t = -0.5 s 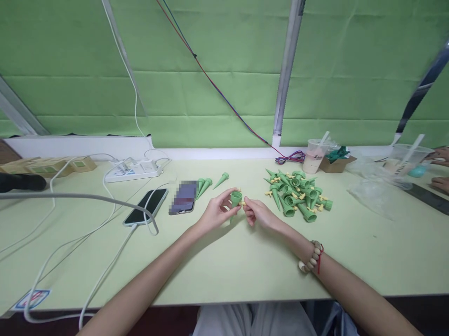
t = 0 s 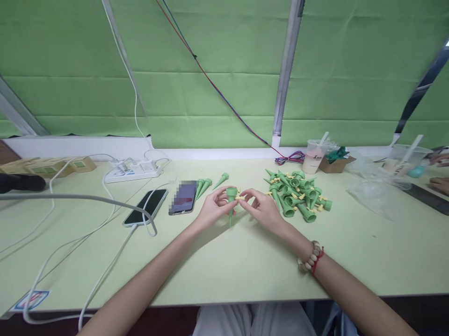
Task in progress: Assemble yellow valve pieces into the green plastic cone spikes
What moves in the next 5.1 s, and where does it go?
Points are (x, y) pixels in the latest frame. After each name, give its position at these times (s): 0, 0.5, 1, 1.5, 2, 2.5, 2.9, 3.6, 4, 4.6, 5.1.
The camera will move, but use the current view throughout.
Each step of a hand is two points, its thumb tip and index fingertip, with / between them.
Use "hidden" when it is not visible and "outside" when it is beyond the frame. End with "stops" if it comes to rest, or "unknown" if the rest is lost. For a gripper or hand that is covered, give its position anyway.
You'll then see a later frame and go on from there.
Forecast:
green plastic cone spike: (231, 199) (233, 199) (235, 199) (233, 196) (233, 197) (235, 200) (232, 197) (240, 197) (311, 164) (300, 172) (295, 177)
left hand: (240, 201)/(237, 188) (241, 206)/(241, 190) (238, 204)/(242, 193) (240, 206)/(239, 192) (240, 206)/(240, 197) (240, 205)/(237, 206) (239, 203)/(240, 194) (239, 204)/(239, 193) (224, 192)/(226, 189) (222, 193)/(226, 192) (219, 191)/(223, 190)
right hand: (241, 200)/(241, 199) (243, 201)/(246, 211) (243, 201)/(249, 216) (242, 202)/(244, 207) (239, 203)/(240, 201) (239, 203)/(242, 202) (242, 199)/(242, 199) (241, 201)/(240, 188) (310, 165)/(318, 159) (301, 173)/(301, 163) (296, 174)/(295, 170)

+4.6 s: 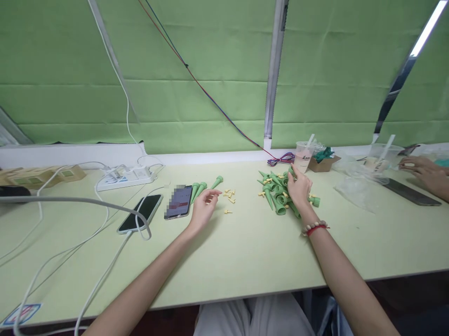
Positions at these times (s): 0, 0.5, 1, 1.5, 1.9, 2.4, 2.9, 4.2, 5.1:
green plastic cone spike: (217, 182) (217, 182) (217, 182) (217, 182) (217, 182) (214, 197) (212, 193) (218, 196) (227, 202)
small yellow valve piece: (232, 201) (232, 201) (232, 201) (232, 201) (232, 201) hidden hidden (242, 196) (237, 201)
left hand: (217, 196)/(221, 194) (213, 194)/(218, 192) (212, 202)/(214, 194) (215, 203)/(217, 201) (214, 199)/(214, 198) (214, 203)/(215, 207) (216, 193)/(206, 182) (223, 195)/(215, 180) (234, 210)/(234, 191)
right hand: (291, 174)/(291, 164) (287, 175)/(286, 171) (260, 186)/(255, 184) (246, 199)/(240, 200) (245, 202)/(239, 202) (232, 219)/(222, 211) (234, 214)/(229, 204) (241, 198)/(239, 195) (238, 201)/(234, 200)

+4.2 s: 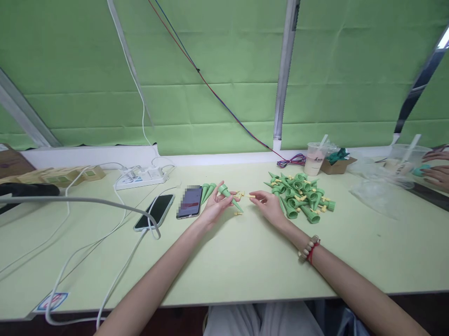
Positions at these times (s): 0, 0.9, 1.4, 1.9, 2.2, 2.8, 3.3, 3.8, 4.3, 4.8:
green plastic cone spike: (229, 196) (239, 203) (240, 203) (239, 202) (240, 202) (241, 198) (241, 203) stops
small yellow valve piece: (252, 197) (248, 202) (246, 208) (245, 199) (247, 203) (246, 205) (248, 201) (247, 199) (248, 204) (248, 200)
left hand: (233, 195)/(225, 181) (245, 210)/(245, 192) (241, 212)/(248, 195) (245, 207)/(244, 191) (245, 210)/(243, 192) (241, 207)/(245, 191) (248, 207)/(247, 194) (247, 206)/(243, 188) (246, 208)/(245, 189) (246, 205)/(241, 194)
right hand: (251, 198)/(249, 196) (249, 201)/(245, 200) (245, 205)/(243, 206) (249, 200)/(245, 201) (250, 202)/(250, 213) (245, 202)/(248, 209) (249, 201)/(250, 208) (249, 198)/(250, 207) (248, 194)/(254, 210) (247, 203)/(248, 205)

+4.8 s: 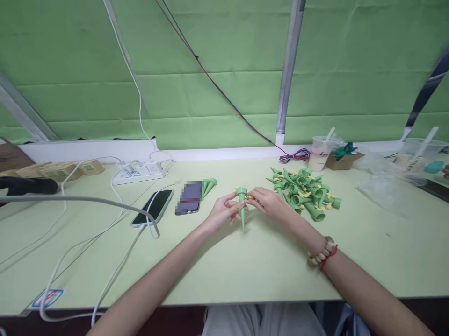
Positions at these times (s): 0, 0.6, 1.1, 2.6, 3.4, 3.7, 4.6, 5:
green plastic cone spike: (242, 201) (245, 200) (242, 198) (233, 194) (232, 196) (232, 194) (226, 199) (230, 200)
small yellow valve piece: hidden hidden hidden hidden (246, 199) (247, 199) (255, 190) (241, 195)
left hand: (246, 202)/(242, 190) (249, 210)/(246, 188) (247, 203)/(243, 184) (238, 193)/(233, 184) (238, 193)/(235, 193) (239, 195)/(234, 188) (237, 194)/(233, 191) (228, 184)/(237, 190)
right hand: (247, 200)/(249, 202) (249, 192)/(255, 210) (250, 196)/(255, 207) (242, 214)/(233, 218) (247, 198)/(243, 198) (248, 197)/(247, 196) (256, 188)/(253, 186) (245, 198)/(242, 201)

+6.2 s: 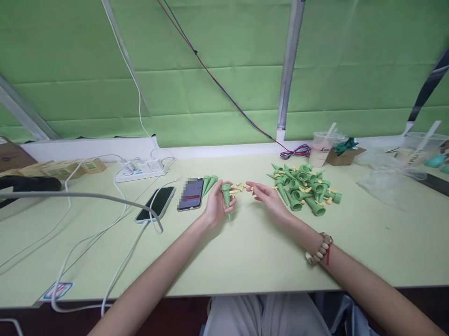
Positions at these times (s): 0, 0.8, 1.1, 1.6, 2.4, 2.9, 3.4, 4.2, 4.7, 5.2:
green plastic cone spike: (227, 197) (231, 198) (232, 197) (233, 198) (230, 193) (232, 194) (234, 194) (238, 195) (234, 199) (233, 199)
small yellow valve piece: (249, 189) (250, 192) (250, 192) (253, 188) (252, 189) (250, 190) (243, 194) (245, 197) (243, 194) (249, 193)
left hand: (226, 180)/(232, 185) (228, 185)/(234, 185) (227, 181)/(236, 185) (226, 179)/(239, 190) (228, 179)/(235, 191) (230, 181)/(239, 193) unknown
right hand: (253, 186)/(246, 183) (246, 196)/(248, 192) (247, 195)/(250, 191) (251, 186)/(251, 187) (250, 188)/(250, 188) (248, 191)/(247, 190) (242, 200)/(238, 202) (244, 199)/(253, 214) (245, 196)/(241, 200) (247, 196)/(247, 191)

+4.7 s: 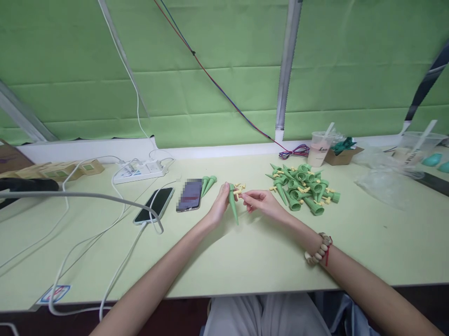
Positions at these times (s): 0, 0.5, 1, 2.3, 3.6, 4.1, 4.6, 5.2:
small yellow valve piece: (241, 194) (247, 193) (248, 191) (244, 203) (237, 201) (243, 200) (239, 197) (242, 201)
left hand: (228, 180)/(235, 190) (230, 182)/(235, 191) (228, 182)/(234, 190) (235, 191)/(240, 194) (232, 186)/(237, 191) (235, 189)/(238, 191) (233, 188)/(237, 191) (240, 192)/(239, 193)
right hand: (243, 196)/(240, 200) (245, 196)/(245, 192) (245, 195)/(246, 190) (239, 204)/(243, 216) (241, 199)/(242, 212) (245, 192)/(243, 207) (242, 197)/(241, 200) (243, 199)/(241, 205)

